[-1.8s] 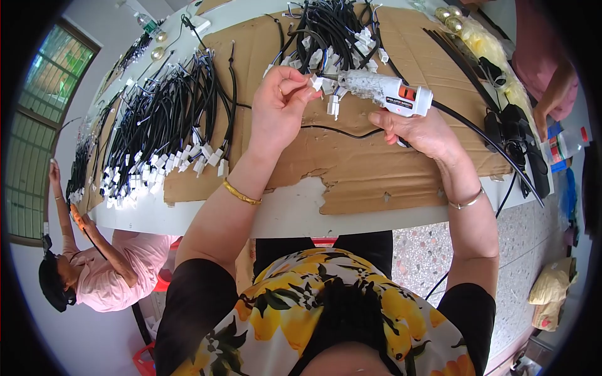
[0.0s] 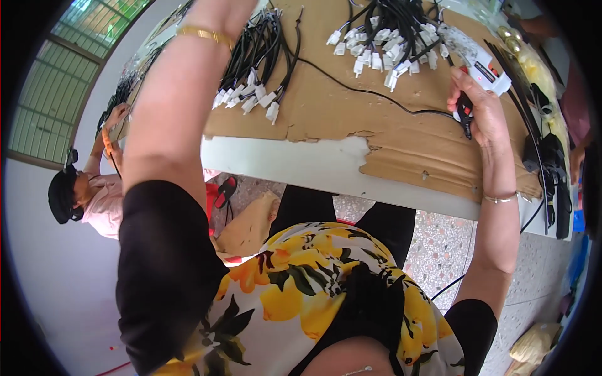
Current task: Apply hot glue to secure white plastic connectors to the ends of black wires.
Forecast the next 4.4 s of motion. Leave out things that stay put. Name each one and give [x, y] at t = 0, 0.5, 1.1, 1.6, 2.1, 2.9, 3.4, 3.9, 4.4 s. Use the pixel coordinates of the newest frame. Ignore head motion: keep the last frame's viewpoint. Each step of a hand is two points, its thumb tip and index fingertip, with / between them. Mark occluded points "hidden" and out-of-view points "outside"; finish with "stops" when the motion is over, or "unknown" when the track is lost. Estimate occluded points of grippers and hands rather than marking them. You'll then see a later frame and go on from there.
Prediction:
white hot glue gun: [475, 64] [469, 67] [462, 70] [463, 71] stops
black wire with white connector: hidden hidden [200, 60] [198, 74] [199, 81] [199, 85] [201, 84] [204, 83] [206, 83]
left hand: outside outside [190, 88]/[183, 85] [187, 103]/[180, 101] [191, 111]/[182, 106] [193, 117]/[185, 113] stops
right hand: [456, 70]/[457, 84] [454, 75]/[450, 81] [448, 78]/[448, 90] [447, 79]/[447, 87] [446, 81]/[445, 85] [446, 83]/[446, 86] [446, 83]/[446, 88] [450, 84]/[450, 87] [451, 86]/[451, 88]

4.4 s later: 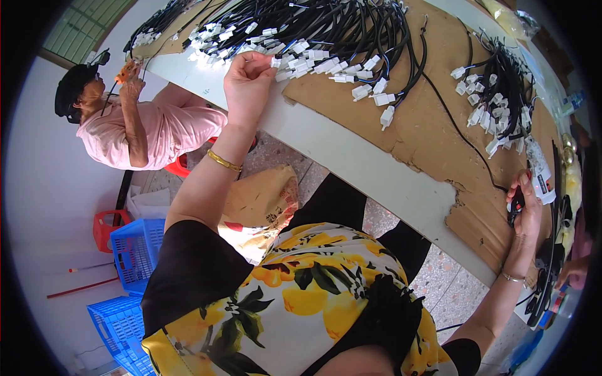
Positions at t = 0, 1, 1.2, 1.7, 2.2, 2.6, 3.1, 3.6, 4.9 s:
white hot glue gun: [538, 173] [532, 169] [532, 169] [533, 169] [533, 170] [539, 170] [555, 177] [554, 175] [539, 177]
black wire with white connector: hidden hidden hidden hidden hidden hidden [488, 69] [484, 61] [513, 111]
left hand: [272, 67]/[263, 56] [274, 64]/[266, 58] [279, 64]/[269, 57] [273, 67]/[266, 59] [271, 51]/[266, 56] [471, 222]/[481, 228] [470, 54]/[472, 48] [456, 59]/[452, 52] [481, 128]/[486, 113]
right hand: [524, 175]/[521, 174] [518, 172]/[514, 169] [517, 173]/[514, 169] [519, 173]/[515, 170] [519, 172]/[514, 170] [526, 170]/[515, 173] [547, 172]/[541, 168] [544, 169]/[538, 166] [524, 179]/[520, 175]

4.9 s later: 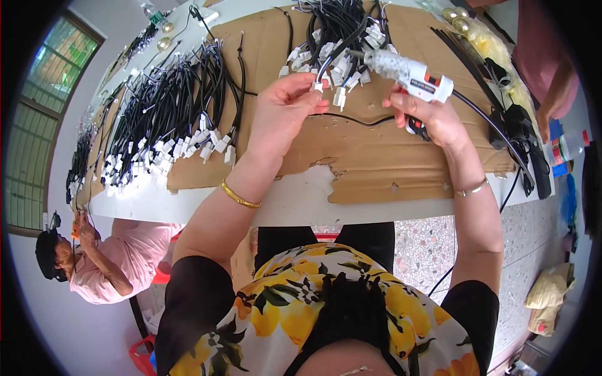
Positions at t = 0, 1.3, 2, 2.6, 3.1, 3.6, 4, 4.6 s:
white hot glue gun: [414, 77] [387, 102] [385, 104] [385, 93] [381, 73] [377, 70] [379, 71] [383, 70]
black wire with white connector: [342, 47] [357, 59] [356, 59] [352, 59] [349, 57] [350, 56] [351, 57] [345, 51]
right hand: [396, 95]/[393, 94] [373, 126]/[371, 118] [371, 128]/[373, 120] [371, 119]/[375, 115] [370, 105]/[380, 105] [373, 102]/[380, 103] stops

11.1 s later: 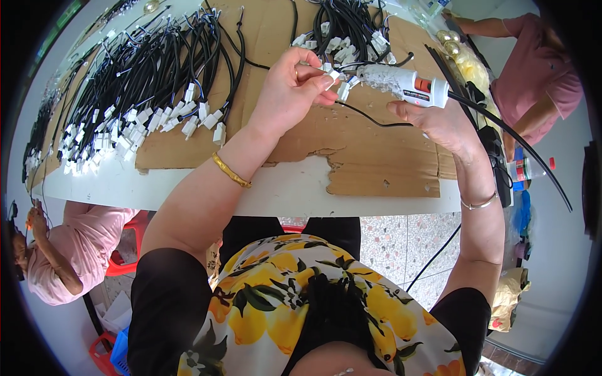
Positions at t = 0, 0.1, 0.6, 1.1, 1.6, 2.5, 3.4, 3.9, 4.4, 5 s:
white hot glue gun: [407, 86] [408, 86] [405, 90] [404, 91] [407, 92] [409, 97] [400, 101] [399, 101] [402, 101] [404, 99]
right hand: [395, 108]/[399, 106] [396, 109]/[397, 103] [392, 112]/[392, 105] [390, 114]/[392, 107] [389, 114]/[397, 110] [392, 122]/[393, 109] [385, 122]/[384, 115] [383, 121]/[382, 114] [386, 120]/[385, 114] [388, 119]/[385, 110]

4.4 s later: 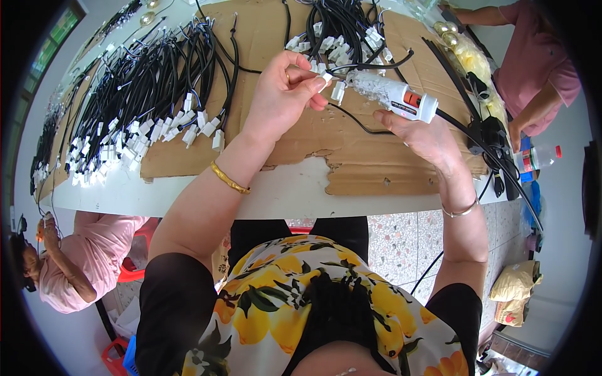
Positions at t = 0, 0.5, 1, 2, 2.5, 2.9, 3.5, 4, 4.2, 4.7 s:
white hot glue gun: [397, 97] [399, 95] [401, 95] [400, 98] [408, 97] [395, 90] [410, 92] [400, 92] [395, 91] [385, 95]
right hand: [382, 117]/[382, 111] [384, 116]/[381, 107] [387, 118]/[384, 108] [374, 117]/[382, 108] [382, 115]/[389, 109] [375, 113]/[382, 102] [388, 112]/[388, 95] [377, 112]/[381, 100] [373, 110]/[376, 102] [369, 113]/[371, 105]

